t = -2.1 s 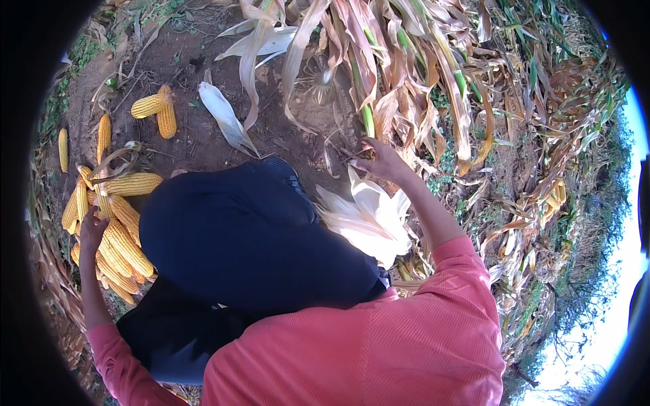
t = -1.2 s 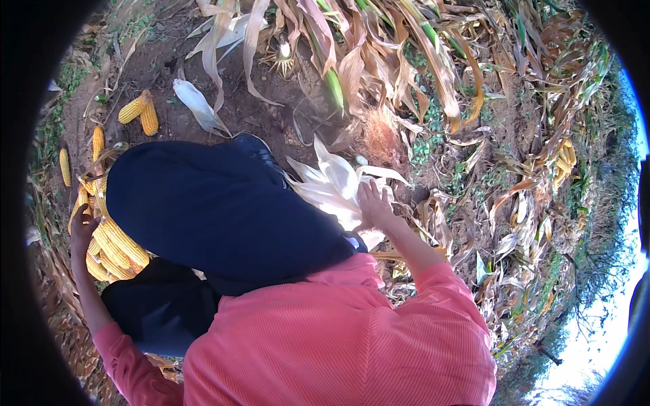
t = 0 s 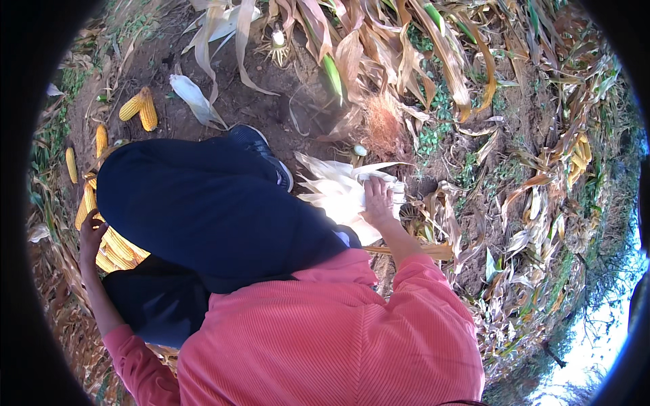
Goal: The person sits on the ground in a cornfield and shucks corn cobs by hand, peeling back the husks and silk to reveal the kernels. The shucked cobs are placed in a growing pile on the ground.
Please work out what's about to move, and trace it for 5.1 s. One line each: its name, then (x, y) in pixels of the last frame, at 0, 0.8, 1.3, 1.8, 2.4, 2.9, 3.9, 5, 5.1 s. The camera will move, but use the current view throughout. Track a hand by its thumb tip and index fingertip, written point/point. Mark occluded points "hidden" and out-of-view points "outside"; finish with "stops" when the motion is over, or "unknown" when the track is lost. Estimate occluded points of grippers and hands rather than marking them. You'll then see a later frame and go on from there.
bundle of pale corn husks: (350, 193) (434, 140) (67, 85) (49, 213) (59, 226) (53, 200) (168, 94) (137, 93) (136, 93)
left hand: (104, 223)/(97, 209) (96, 203)/(89, 190) unknown
right hand: (363, 212)/(367, 182) (433, 148)/(429, 136) unknown

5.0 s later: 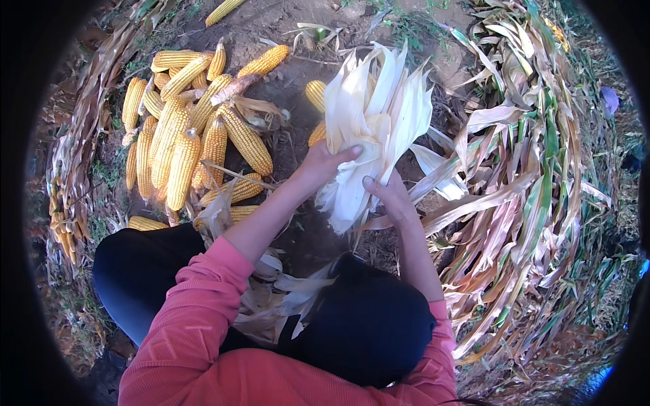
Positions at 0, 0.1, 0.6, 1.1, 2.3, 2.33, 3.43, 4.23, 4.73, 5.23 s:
bundle of pale corn husks: (368, 137) (369, 137) (349, 97) (111, 88) (144, 83) (146, 84) (104, 106) (80, 127) hidden (162, 100)
left hand: (360, 151)/(357, 141) (361, 149)/(358, 141) (334, 106)/(368, 115) (123, 86)/(209, 42) (72, 274)/(182, 80) (79, 274)/(182, 80) (74, 231)/(161, 50) (60, 147)/(115, 71) unknown
right hand: (364, 178)/(366, 153) (356, 170)/(360, 148) (348, 136)/(352, 104) (184, 296)/(186, 76) (162, 13)/(192, 12) (162, 16)/(193, 16) outside/(167, 1) outside (403, 79)/(333, 97) (208, 21)/(216, 32)

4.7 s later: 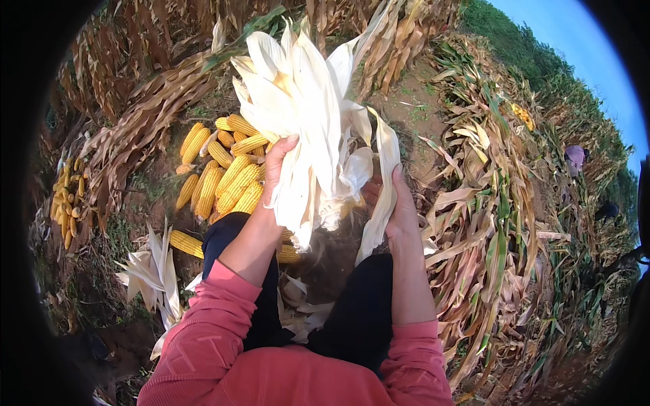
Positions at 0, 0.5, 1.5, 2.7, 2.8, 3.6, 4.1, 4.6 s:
bundle of pale corn husks: (307, 132) (341, 155) (314, 134) (304, 140) (303, 138) (316, 135) (346, 153) (315, 137)
left hand: (296, 135)/(324, 125) (338, 159)/(352, 159) (320, 137)/(334, 134) (290, 125)/(306, 120) (286, 124)/(303, 119) (321, 142)/(337, 142) (345, 171)/(355, 155) (323, 139)/(336, 136)
right hand: (401, 166)/(378, 173) (365, 142)/(350, 140) (360, 167)/(358, 150) (355, 197)/(352, 196) (353, 205)/(348, 203) (375, 169)/(364, 153) (380, 179)/(365, 167) (370, 162)/(379, 151)

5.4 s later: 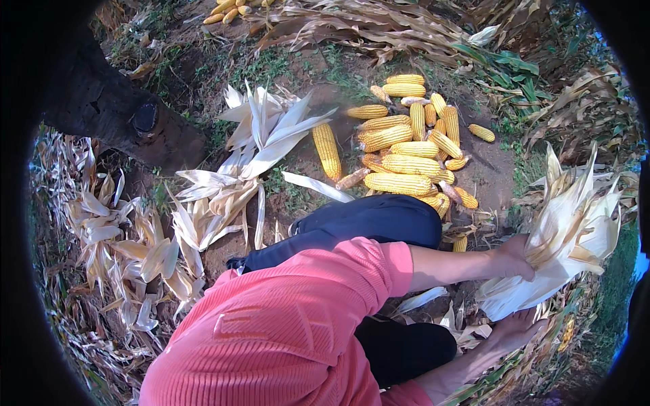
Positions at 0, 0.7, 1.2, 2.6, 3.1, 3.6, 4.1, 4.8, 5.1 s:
bundle of pale corn husks: (554, 244) (530, 299) (494, 332) (449, 346) stops
long corn husk strip: (211, 183) (211, 183) (211, 183) (211, 183) (211, 183) (210, 180) (240, 174) (421, 230) (409, 230)
left hand: (531, 281)/(544, 255) (495, 313)/(511, 288) (454, 318)/(467, 308) (287, 169)/(283, 154) (261, 179)/(254, 162) (257, 175)/(250, 163) (259, 154)/(264, 152) (335, 252)/(335, 255) (336, 228)/(335, 213)
right hand: (542, 317)/(534, 297) (506, 298)/(512, 288) (475, 314)/(487, 303) (417, 359)/(431, 354) (443, 383)/(455, 382) (457, 402)/(463, 398) outside/(483, 405) (399, 213)/(377, 200) (401, 229)/(380, 230)

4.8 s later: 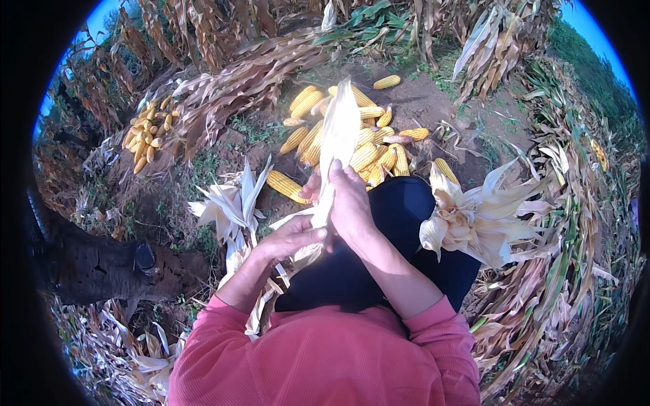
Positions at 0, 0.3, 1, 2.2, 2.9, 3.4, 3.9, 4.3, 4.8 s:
long corn husk strip: (336, 147) (347, 164) (354, 159) (382, 164) (377, 159) (344, 133) (347, 122) (252, 186) (290, 180)
left hand: (322, 223)/(331, 230) (325, 220)/(316, 210) (332, 221)/(322, 213) (321, 194)/(324, 191) (324, 193)/(337, 211) (325, 219)/(329, 233) (288, 257)/(280, 231) (270, 172)/(282, 172) (262, 147)/(277, 148)
right hand: (337, 162)/(319, 168) (354, 174)/(341, 186) (363, 161)/(354, 173) (341, 179)/(332, 184) (343, 179)/(336, 187) (328, 191)/(324, 196) (338, 179)/(331, 185) (322, 210)/(323, 208) (317, 232)/(322, 224)

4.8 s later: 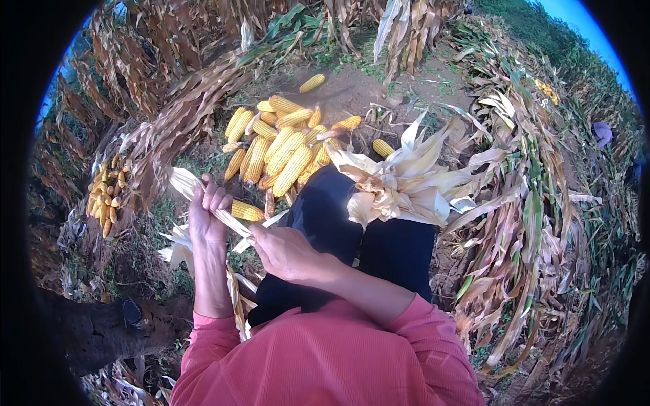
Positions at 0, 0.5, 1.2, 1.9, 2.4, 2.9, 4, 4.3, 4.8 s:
bundle of pale corn husks: (398, 185) (398, 185) (382, 185) (376, 153) (392, 151) (383, 146) (402, 179) (395, 177) (400, 173)
long corn husk strip: (208, 201) (509, 154) (356, 116) (389, 147) (410, 170) (428, 180) (403, 164) (409, 158) (408, 161)
left hand: (192, 181)/(204, 177) (313, 220)/(298, 156) (361, 205)/(366, 195) (390, 174)/(393, 154) (412, 166)/(412, 152) (412, 156)/(418, 142) (412, 184)/(409, 156) (397, 167)/(392, 138) (403, 168)/(393, 123)
right hand: (257, 242)/(259, 233) (493, 193)/(490, 189) (380, 183)/(381, 177) (395, 187)/(393, 184) (425, 195)/(426, 176) (416, 200)/(416, 165) (415, 177)/(413, 171) (414, 170)/(414, 168) (412, 174)/(410, 162)

